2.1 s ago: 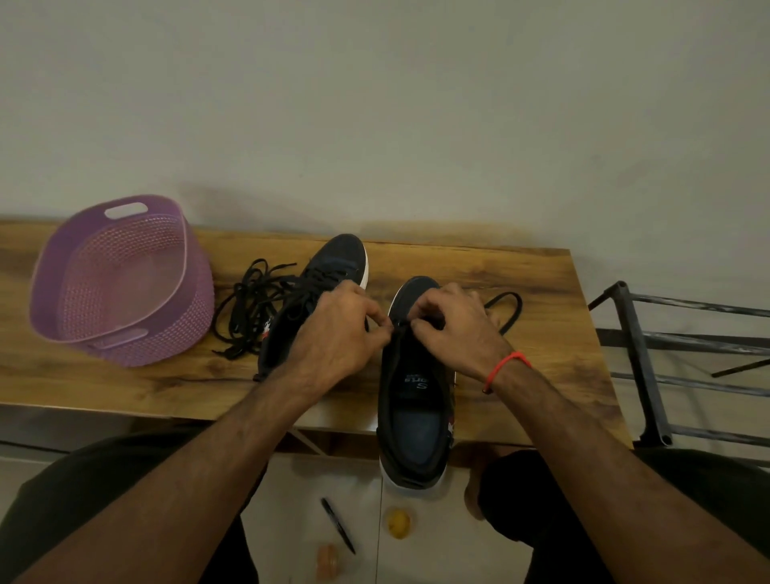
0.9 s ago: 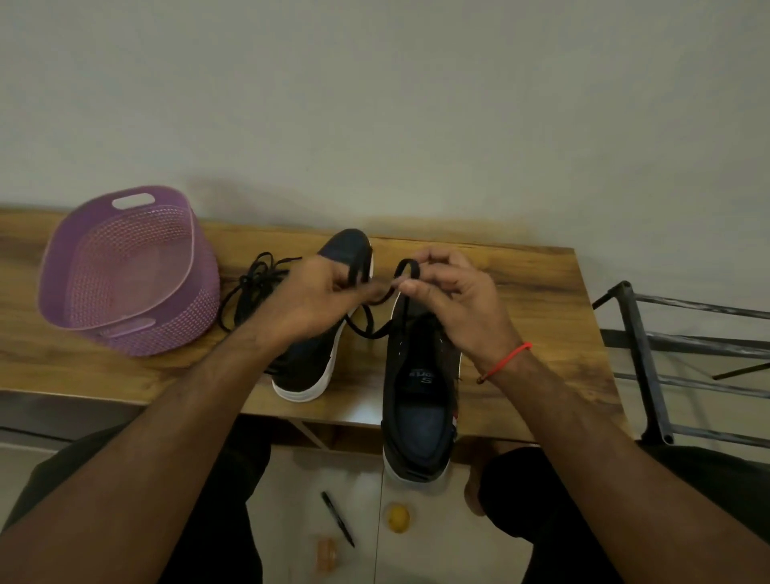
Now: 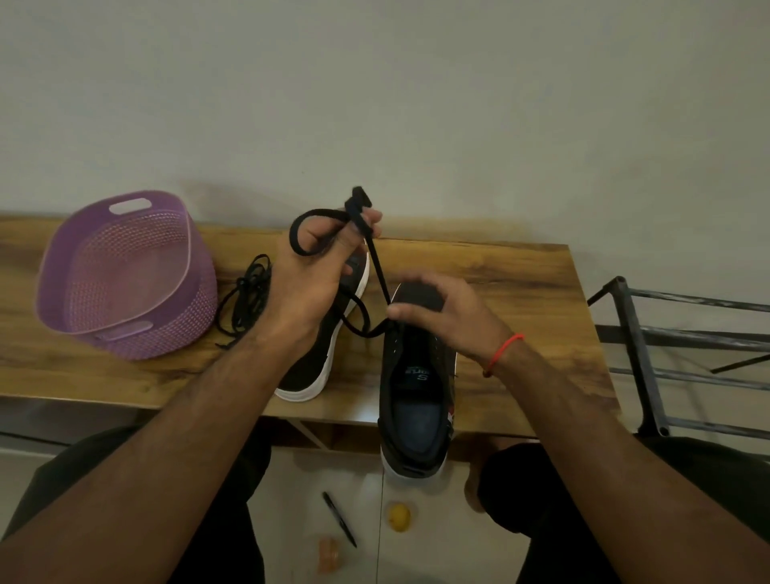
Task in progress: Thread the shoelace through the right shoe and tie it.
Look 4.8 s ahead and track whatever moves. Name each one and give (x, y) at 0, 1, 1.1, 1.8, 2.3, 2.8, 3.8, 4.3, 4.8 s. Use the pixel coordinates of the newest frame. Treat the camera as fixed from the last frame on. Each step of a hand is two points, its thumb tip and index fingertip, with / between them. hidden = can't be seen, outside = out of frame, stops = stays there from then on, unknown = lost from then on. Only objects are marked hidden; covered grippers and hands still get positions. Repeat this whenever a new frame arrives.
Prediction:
black shoelace: (357, 229) (365, 331) (365, 331) (397, 278) (439, 245) (406, 272) (442, 263) (383, 283) (436, 331)
left hand: (362, 220)/(372, 214) (350, 320)/(355, 323) (349, 290)/(368, 287) (418, 276)/(419, 262) (383, 269)/(383, 270) (394, 276)/(391, 284) (396, 261)/(415, 246) (394, 255)/(395, 244) (431, 334)/(427, 324)
right hand: (391, 310)/(388, 280) (441, 298)/(412, 299) (443, 289)/(415, 292) (396, 298)/(391, 289) (490, 226)/(488, 242) (425, 266)/(424, 276) (458, 268)/(454, 279) (415, 325)/(444, 328) (446, 327)/(449, 338)

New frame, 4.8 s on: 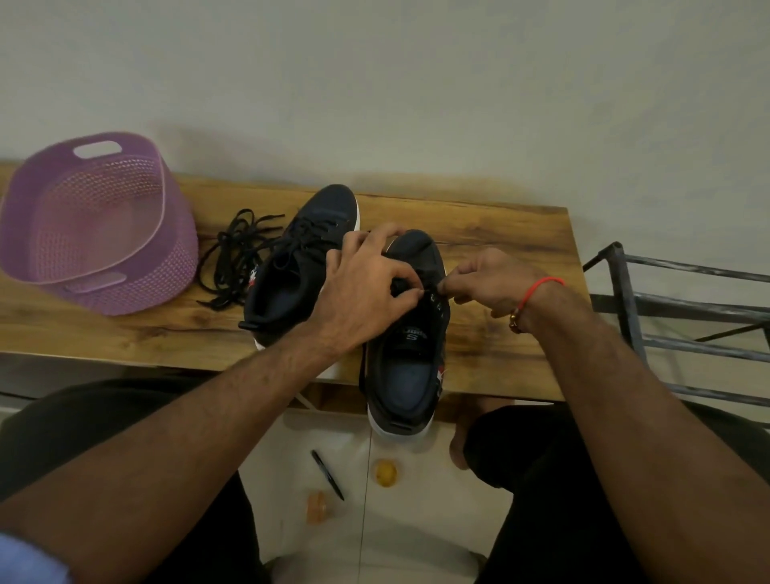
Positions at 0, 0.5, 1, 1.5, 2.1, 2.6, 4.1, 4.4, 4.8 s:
black shoelace: (427, 290) (431, 293) (470, 297) (486, 308) (483, 326) (489, 319) (500, 337) (500, 338) (493, 339)
left hand: (423, 293)/(419, 283) (428, 299)/(424, 292) (410, 296)/(395, 212) (415, 299)/(371, 210) (416, 301)/(374, 214) (412, 300)/(372, 213) (413, 298)/(386, 225) (411, 301)/(389, 231) (406, 279)/(393, 271)
right hand: (439, 286)/(441, 297) (437, 294)/(434, 297) (504, 297)/(511, 293) (501, 312)/(513, 308) (452, 297)/(457, 298) (488, 306)/(497, 302) (471, 303)/(478, 302) (441, 301)/(441, 297) (429, 295)/(429, 296)

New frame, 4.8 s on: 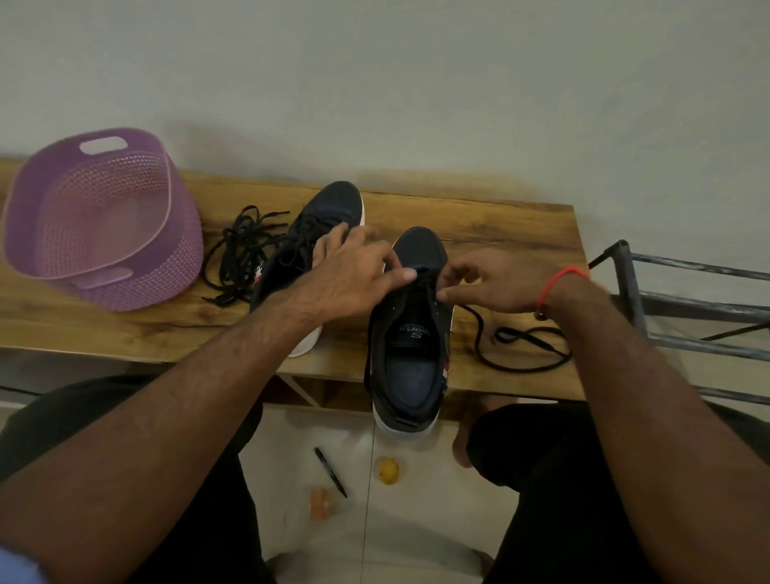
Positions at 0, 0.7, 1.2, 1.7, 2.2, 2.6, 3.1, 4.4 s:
black shoelace: (499, 336) (483, 334) (483, 335) (479, 329) (484, 269) (539, 111) (590, 16) hidden
black sneaker with white sole: (409, 330) (411, 330) (410, 330) (419, 347) stops
left hand: (413, 276)/(398, 268) (391, 285)/(393, 281) (394, 282)/(394, 286) (394, 279)/(405, 300) (394, 179)/(427, 241) outside outside unknown
right hand: (435, 292)/(435, 293) (439, 293)/(441, 296) (436, 288)/(439, 294) (441, 286)/(436, 302) (474, 176)/(451, 239) outside outside unknown

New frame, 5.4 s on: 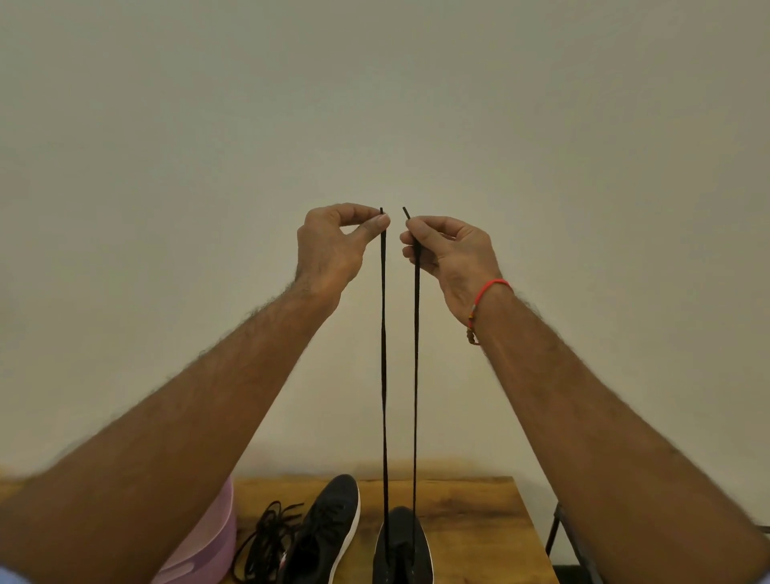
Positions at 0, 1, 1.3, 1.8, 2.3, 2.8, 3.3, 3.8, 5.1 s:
black shoelace: (416, 361) (402, 355) (441, 399) (440, 517) (432, 581) (397, 561) (384, 563) (383, 566) (368, 524)
black sneaker with white sole: (402, 564) (402, 564) (402, 564) (402, 564) (402, 564) (388, 570) (390, 575) (392, 580) outside
left hand: (387, 212)/(381, 210) (386, 208)/(381, 205) (345, 250)/(351, 250) (370, 496)/(373, 492) outside (387, 561)/(388, 572) (376, 554)/(384, 566) (378, 570)/(383, 566) (360, 492)/(362, 493)
right hand: (412, 227)/(411, 227) (396, 213)/(396, 211) (454, 265)/(454, 264) (421, 433)/(422, 435) (400, 543)/(401, 541) (394, 561)/(398, 555) (385, 565)/(390, 562) (384, 566)/(391, 566) (374, 558)/(374, 547)

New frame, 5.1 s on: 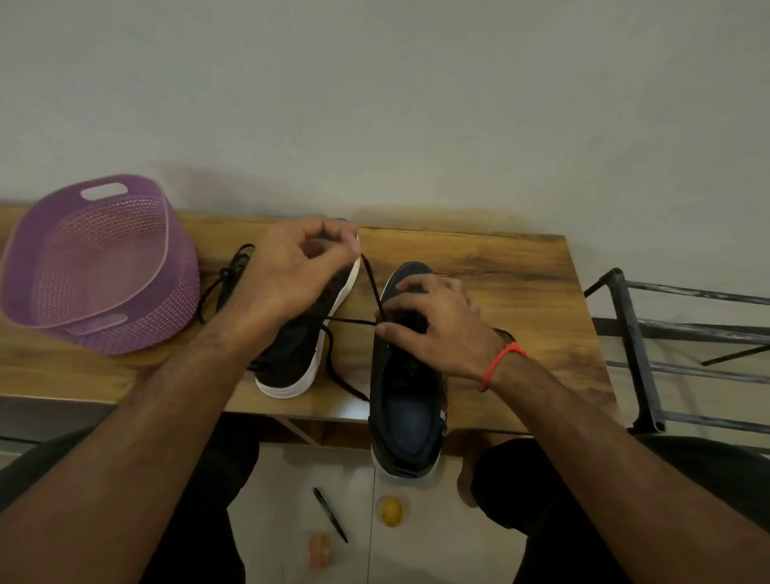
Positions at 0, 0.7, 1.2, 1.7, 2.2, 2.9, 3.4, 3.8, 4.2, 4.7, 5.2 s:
black shoelace: (371, 289) (398, 270) (316, 231) (379, 280) (366, 255) (352, 412) (363, 348) (363, 349) (362, 314) (412, 312) (424, 331)
left hand: (358, 243)/(362, 246) (394, 316)/(404, 305) (283, 172)/(294, 170) (403, 316)/(405, 309) (385, 261)/(393, 260) (327, 432)/(316, 446) (364, 376)/(371, 368) (362, 396)/(370, 382) (365, 255)/(380, 242) (408, 299)/(419, 281) (421, 328)/(419, 326)
right hand: (378, 327)/(378, 312) (396, 269)/(390, 264) (376, 324)/(376, 322) (387, 273)/(377, 258) (382, 324)/(382, 320) (413, 341)/(400, 295) (412, 345)/(406, 293) (414, 342)/(406, 294) (419, 343)/(439, 325) (432, 330)/(436, 339) (431, 322)/(430, 332)

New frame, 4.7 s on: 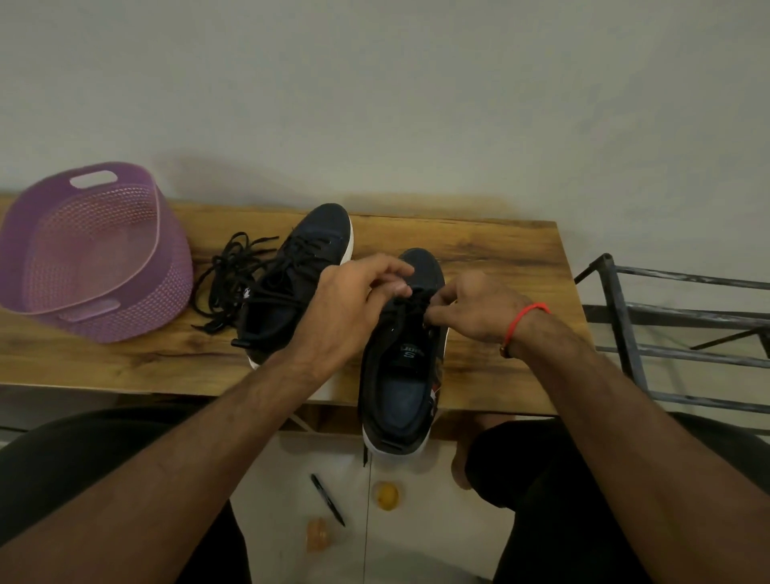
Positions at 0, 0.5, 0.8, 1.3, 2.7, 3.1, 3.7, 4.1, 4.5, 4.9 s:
black shoelace: (403, 295) (415, 314) (415, 314) (418, 313) (430, 314) (451, 319) (426, 316) (456, 325) (476, 339) (469, 339)
left hand: (399, 282)/(410, 265) (413, 311)/(411, 309) (414, 312)/(411, 309) (414, 315)/(406, 311) (351, 279)/(380, 249) (358, 274)/(381, 248) (368, 277)/(385, 256) (364, 286)/(382, 265) (374, 307)/(380, 296) (388, 320)/(382, 317)
right hand: (423, 313)/(427, 321) (422, 305)/(421, 315) (420, 300)/(418, 312) (422, 309)/(422, 312) (434, 314)/(435, 302) (474, 323)/(474, 308) (419, 315)/(419, 310) (428, 313)/(430, 306) (455, 322)/(452, 315) (421, 313)/(426, 314)

